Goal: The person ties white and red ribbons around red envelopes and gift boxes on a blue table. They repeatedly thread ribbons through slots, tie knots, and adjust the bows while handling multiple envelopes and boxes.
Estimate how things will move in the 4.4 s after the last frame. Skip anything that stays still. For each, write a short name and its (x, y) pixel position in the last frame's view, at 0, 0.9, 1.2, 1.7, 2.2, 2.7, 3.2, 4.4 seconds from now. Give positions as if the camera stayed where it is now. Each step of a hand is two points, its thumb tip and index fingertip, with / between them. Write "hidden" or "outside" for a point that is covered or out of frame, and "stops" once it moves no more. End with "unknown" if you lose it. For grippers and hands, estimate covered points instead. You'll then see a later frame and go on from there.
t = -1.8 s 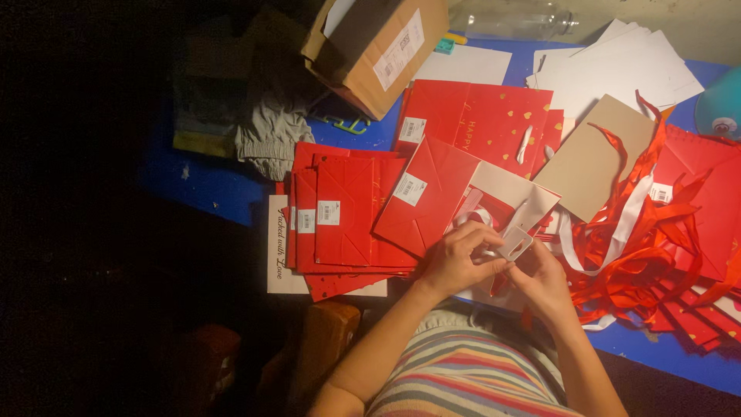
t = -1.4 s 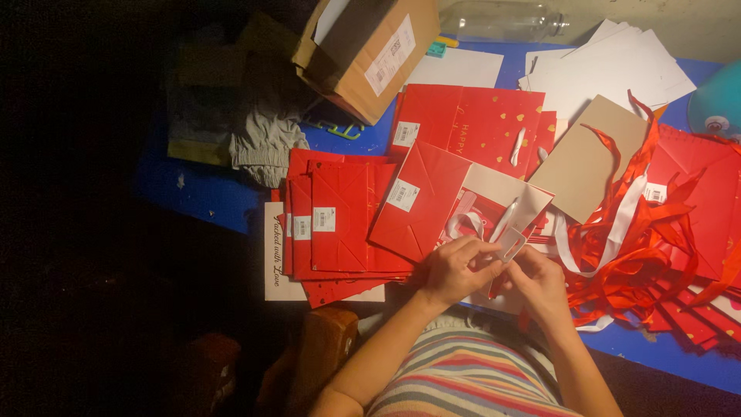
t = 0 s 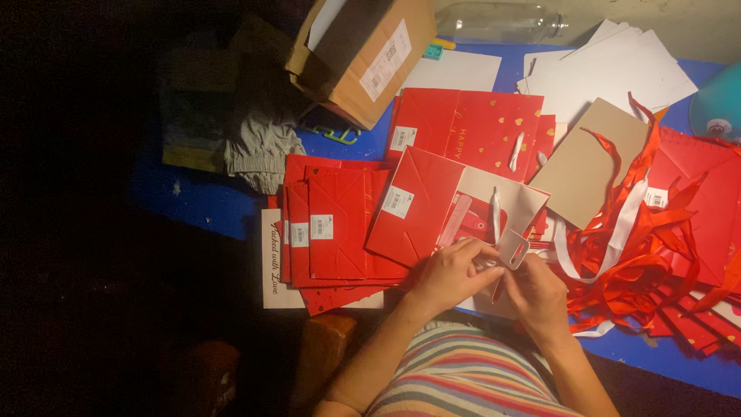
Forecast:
white ribbon: (496, 220) (486, 257) (490, 255) (485, 256) (485, 256) (489, 255) (493, 255) (509, 251)
left hand: (498, 273)/(490, 257) (503, 262)/(501, 254) (501, 257)/(495, 250) (498, 256)/(493, 252) (498, 260)/(493, 251) (504, 267)/(490, 251) (506, 260)/(489, 250) (506, 260)/(487, 250)
right hand: (503, 270)/(510, 257) (523, 267)/(523, 255) (518, 268)/(520, 244) (510, 270)/(516, 254) (514, 265)/(513, 250) (506, 270)/(509, 253) (516, 262)/(512, 247) (526, 253)/(532, 244)

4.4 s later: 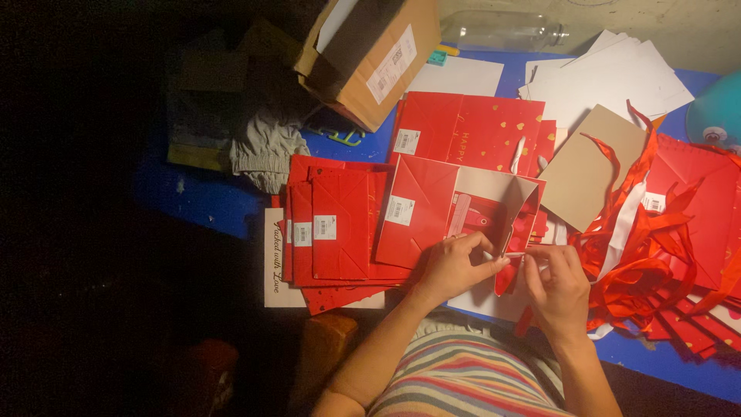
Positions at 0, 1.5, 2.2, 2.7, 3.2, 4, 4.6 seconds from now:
cream and red gift bag with camera print: (457, 226) (457, 227) (457, 228) (456, 228) (457, 228) (458, 235) (472, 225)
white ribbon: (509, 255) (514, 257) (515, 252) (523, 262) (532, 274) (564, 212) (564, 212)
left hand: (506, 263)/(488, 254) (505, 264)/(489, 257) (505, 264)/(489, 258) (505, 265)/(490, 258) (503, 263)/(487, 257) (501, 274)/(488, 269) (501, 254)/(496, 251)
right hand: (526, 257)/(532, 249) (511, 266)/(518, 250) (517, 267)/(517, 243) (511, 269)/(511, 254) (540, 253)/(543, 241) (519, 247)/(517, 218) (519, 273)/(506, 265)

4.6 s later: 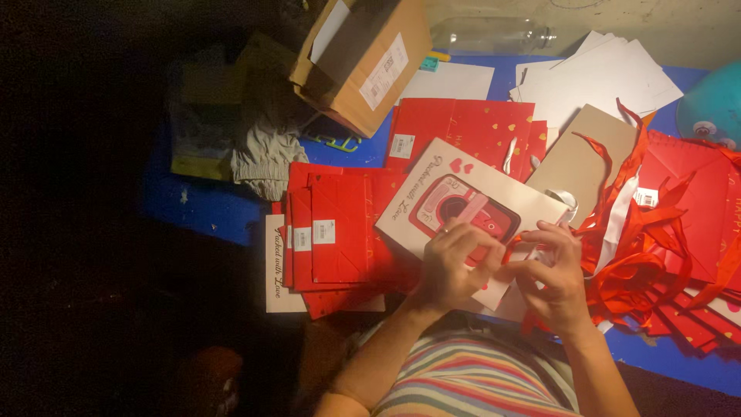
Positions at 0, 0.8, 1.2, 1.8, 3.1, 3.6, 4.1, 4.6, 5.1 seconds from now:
cream and red gift bag with camera print: (470, 226) (456, 229) (452, 230) stops
red ribbon: (508, 251) (506, 248) (498, 255) (486, 265) (487, 238) (484, 243) (481, 235) (485, 240) (480, 246)
left hand: (498, 254)/(493, 251) (507, 260)/(496, 254) (514, 252)/(502, 248) (492, 249)/(489, 249) (485, 232)/(478, 224) (479, 227)/(476, 228) (494, 234)/(486, 229) (499, 240)/(492, 235) (501, 242)/(491, 234)
right hand: (519, 273)/(505, 265) (528, 247)/(538, 226) (520, 259)/(522, 247) (504, 263)/(501, 250) (515, 254)/(507, 243) stops

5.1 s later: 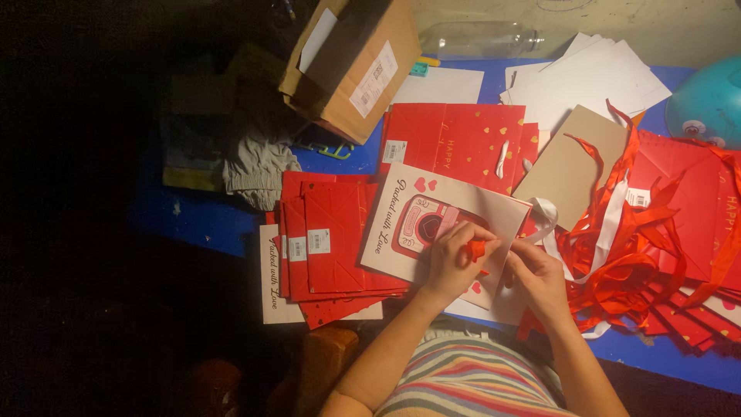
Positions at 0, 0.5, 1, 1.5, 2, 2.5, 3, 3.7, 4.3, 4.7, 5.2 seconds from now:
cream and red gift bag with camera print: (443, 236) (444, 236) (445, 237) (446, 237) (446, 237) (446, 237) (449, 235) (453, 221) stops
red ribbon: (476, 249) (481, 251) (483, 249) (482, 253) (481, 260) (480, 260) (436, 225) (430, 202) (430, 204) (431, 205) (422, 211)
left hand: (497, 244)/(486, 237) (492, 245)/(489, 234) (480, 254)/(490, 234) (485, 253)/(491, 240) (493, 246)/(488, 241) (492, 244)/(485, 240) (444, 216)/(433, 205) (496, 254)/(488, 250) (506, 263)/(484, 254) (495, 254)/(486, 256) (499, 254)/(490, 256)
right hand: (507, 256)/(499, 243) (508, 253)/(499, 242) (508, 247)/(502, 238) (509, 250)/(503, 239) (509, 251)/(505, 242) (512, 248)/(507, 240) (510, 246)/(507, 234) (515, 260)/(508, 240) (505, 267)/(507, 249) (502, 269)/(501, 251) (521, 250)/(521, 246)

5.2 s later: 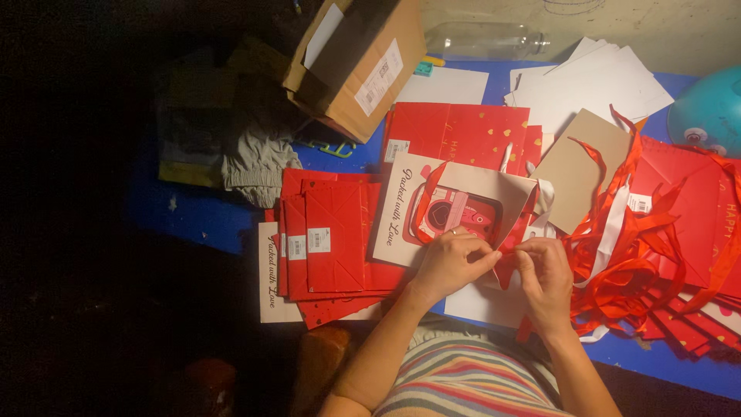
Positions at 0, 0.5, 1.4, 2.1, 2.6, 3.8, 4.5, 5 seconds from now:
red ribbon: (421, 211) (427, 211) (427, 214) (430, 223) (431, 226) (513, 250) (507, 256) (516, 256)
right hand: (520, 252)/(520, 248) (522, 256)/(524, 241) (500, 261)/(508, 250) (513, 253)/(517, 248) (501, 260)/(506, 252) (510, 267)/(517, 245) (504, 271)/(510, 254) (509, 276)/(515, 249)

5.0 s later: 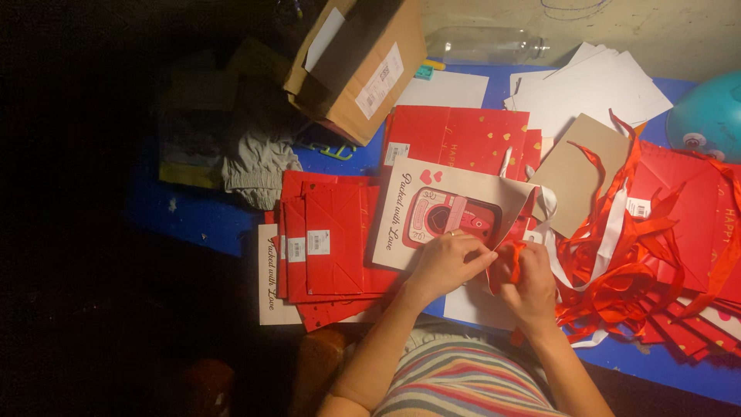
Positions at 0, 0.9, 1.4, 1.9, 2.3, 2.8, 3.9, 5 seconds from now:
cream and red gift bag with camera print: (454, 225) (454, 226) (454, 226) (455, 225) (455, 226) (454, 226) (454, 223) (367, 229)
red ribbon: (515, 259) (511, 258) (519, 258) (517, 260) (517, 260) (518, 262) (568, 231) (571, 241)
left hand: (496, 256)/(485, 259) (496, 257)/(485, 257) (499, 257)/(491, 252) (491, 262)/(489, 254) (495, 258)/(491, 253) (496, 262)/(492, 259) (498, 264)/(483, 259) (475, 268)/(467, 266)
right hand: (509, 279)/(514, 252) (497, 270)/(508, 250) (503, 265)/(514, 251) (506, 268)/(512, 255) (506, 268)/(516, 263) (509, 274)/(517, 262) (585, 253)/(602, 236) (455, 257)/(451, 219)

